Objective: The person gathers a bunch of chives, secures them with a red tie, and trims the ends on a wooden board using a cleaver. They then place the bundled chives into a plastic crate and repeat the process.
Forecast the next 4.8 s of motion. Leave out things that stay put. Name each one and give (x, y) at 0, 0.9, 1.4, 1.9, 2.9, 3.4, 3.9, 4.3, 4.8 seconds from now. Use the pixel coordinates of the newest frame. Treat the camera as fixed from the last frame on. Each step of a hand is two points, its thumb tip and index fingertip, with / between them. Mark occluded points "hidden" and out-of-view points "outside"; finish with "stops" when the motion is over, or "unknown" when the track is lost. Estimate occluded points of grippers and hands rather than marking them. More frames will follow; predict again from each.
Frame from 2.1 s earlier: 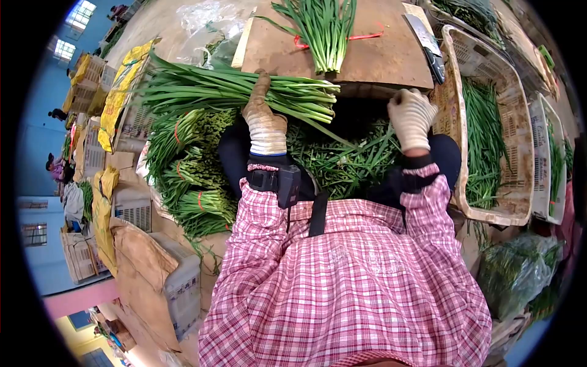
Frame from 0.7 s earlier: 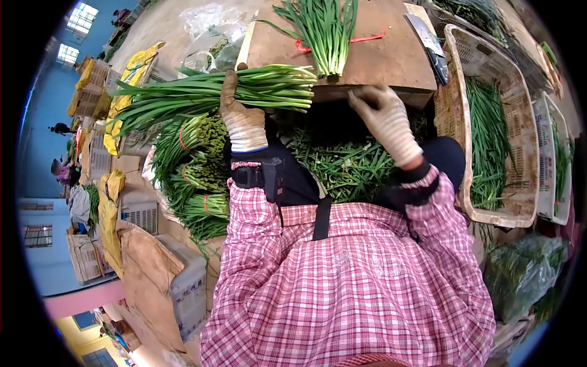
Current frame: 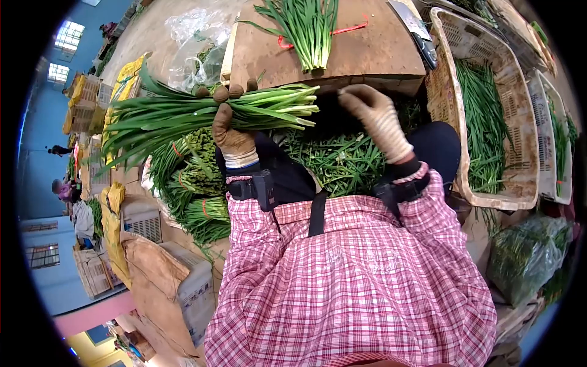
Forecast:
bunch of green chives: (211, 111) (221, 110) (221, 106) (224, 104) (353, 33) (373, 60) (362, 60) (365, 61) (360, 62)
left hand: (228, 110)/(203, 91) (236, 112)/(210, 92) (237, 101)/(217, 87) (246, 95)/(228, 81) (325, 61)/(319, 43) (331, 100)/(355, 97) (364, 81)/(384, 84) (367, 88)/(384, 86) (370, 95)/(384, 89)
right hand: (340, 102)/(344, 99) (336, 101)/(337, 100) (329, 111)/(336, 106) (333, 102)/(337, 88) (361, 93)/(354, 91) (383, 103)/(366, 102) (380, 107)/(397, 102) (391, 101)/(390, 105) (393, 155)/(393, 148)

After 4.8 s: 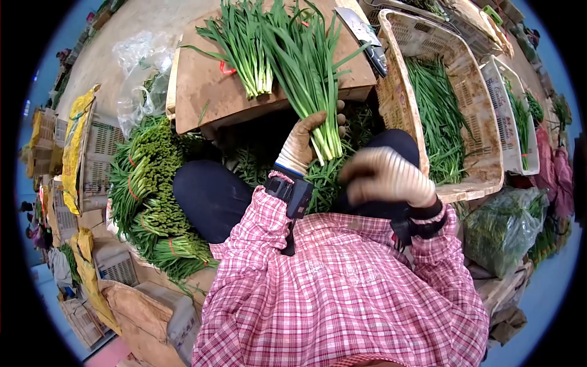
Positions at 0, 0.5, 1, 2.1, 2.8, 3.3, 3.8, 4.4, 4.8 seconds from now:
bunch of green chives: (309, 81) (310, 92) (314, 93) (312, 88) (265, 66) (190, 132) (186, 142) (183, 158) (185, 159)
left hand: (322, 115)/(336, 105) (312, 128)/(322, 123) (317, 126)/(328, 119) (311, 115)/(320, 114) (280, 73)/(287, 60) (195, 121)/(190, 107) (187, 143)/(169, 121) (193, 166)/(159, 137) (202, 167)/(164, 136)
right hand: (353, 176)/(352, 168) (326, 91)/(332, 91) (335, 101)/(332, 98) (332, 129)/(327, 125) (338, 147)/(329, 118) (310, 124)/(307, 121) (296, 137)/(292, 129) (273, 159)/(270, 150) (281, 155)/(271, 145)

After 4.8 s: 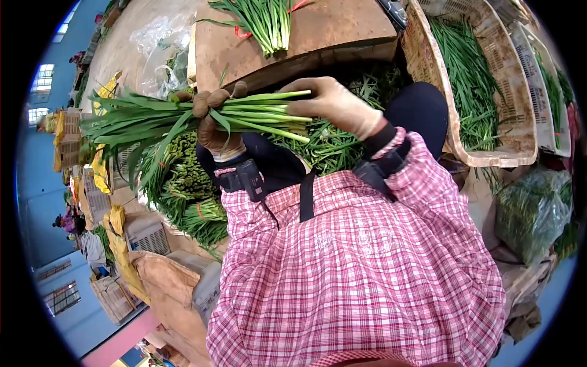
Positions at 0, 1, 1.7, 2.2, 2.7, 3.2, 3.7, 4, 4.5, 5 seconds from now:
bunch of green chives: (197, 116) (203, 96) (211, 98) (154, 124) (189, 101) (264, 13) (333, 24) (350, 23) (397, 2) outside
left hand: (214, 121)/(177, 98) (209, 79)/(207, 72) (208, 85)/(212, 76) (146, 113)/(151, 102) (215, 75)/(211, 68) (210, 15)/(210, 8) (347, 60)/(362, 55) (370, 49)/(379, 35) (412, 58)/(416, 39) outside
right hand: (295, 106)/(285, 97) (299, 80)/(301, 74) (296, 74)/(294, 75) (394, 34)/(402, 30) (276, 67)/(262, 45) (303, 74)/(301, 72) (356, 78)/(349, 78) (365, 101)/(366, 91) (373, 100)/(380, 88) (369, 20)/(369, 15)

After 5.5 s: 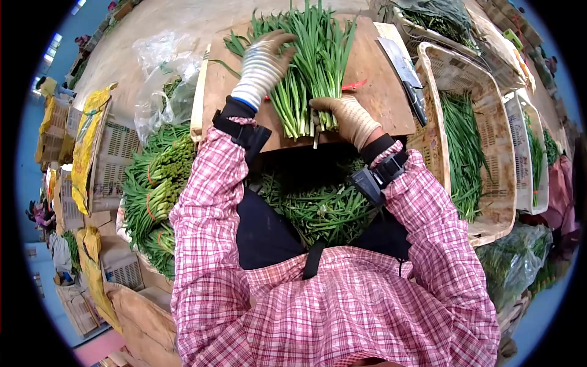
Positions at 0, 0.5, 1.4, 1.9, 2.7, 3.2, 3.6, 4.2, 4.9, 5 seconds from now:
bunch of green chives: (323, 69) (306, 84) (317, 65) stops
left hand: (301, 52)/(297, 41) (329, 69)/(321, 82) (312, 44)/(313, 36) (265, 57)/(268, 53) (316, 86)/(325, 76) (360, 94)/(375, 76) (469, 144)/(467, 143) (461, 144)/(462, 143) (455, 146)/(452, 144) (455, 147)/(452, 144)
right hand: (312, 105)/(311, 101) (322, 138)/(339, 129) unknown

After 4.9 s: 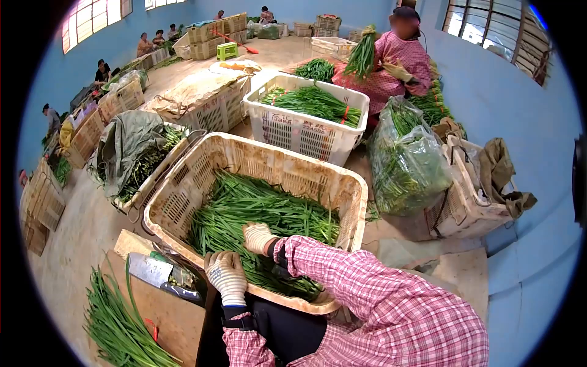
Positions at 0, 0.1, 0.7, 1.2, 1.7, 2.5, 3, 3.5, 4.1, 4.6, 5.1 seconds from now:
bunch of green chives: hidden hidden hidden hidden hidden hidden hidden hidden (211, 233) (229, 213) (243, 223)
left hand: (236, 254)/(234, 256) (236, 254)/(234, 255) (235, 254)/(234, 258) (235, 252)/(233, 252) (236, 252)/(234, 251) (234, 253)/(233, 253) (236, 259)/(235, 265) (234, 252)/(232, 251) (234, 253)/(232, 250) (233, 249)/(228, 243) (223, 210)/(208, 200)
right hand: (244, 245)/(246, 231) (245, 243)/(248, 230) (253, 246)/(256, 243) (227, 214)/(232, 198) (230, 224)/(234, 215) (188, 222)/(188, 220) (193, 233)/(190, 224) (205, 192)/(207, 192) (200, 215)/(207, 207) (212, 193)/(210, 189) (230, 204)/(222, 193)

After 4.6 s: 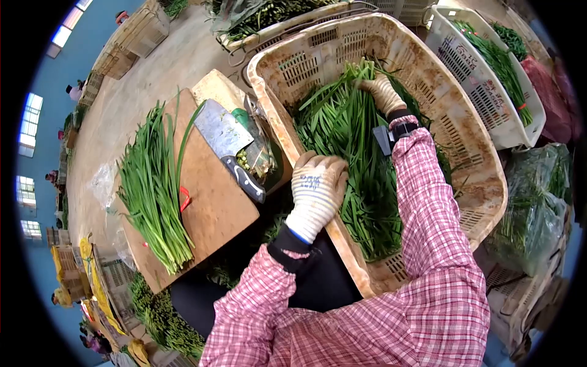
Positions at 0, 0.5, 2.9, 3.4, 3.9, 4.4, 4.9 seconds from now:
bunch of green chives: (361, 115) (372, 139) (343, 361) (249, 344) (226, 335) (214, 335) (198, 343)
left hand: (345, 168)/(344, 156) (362, 111)/(348, 86) outside/(275, 246) unknown
right hand: (356, 81)/(355, 75) (370, 106)/(368, 88) (292, 366)/outside unknown

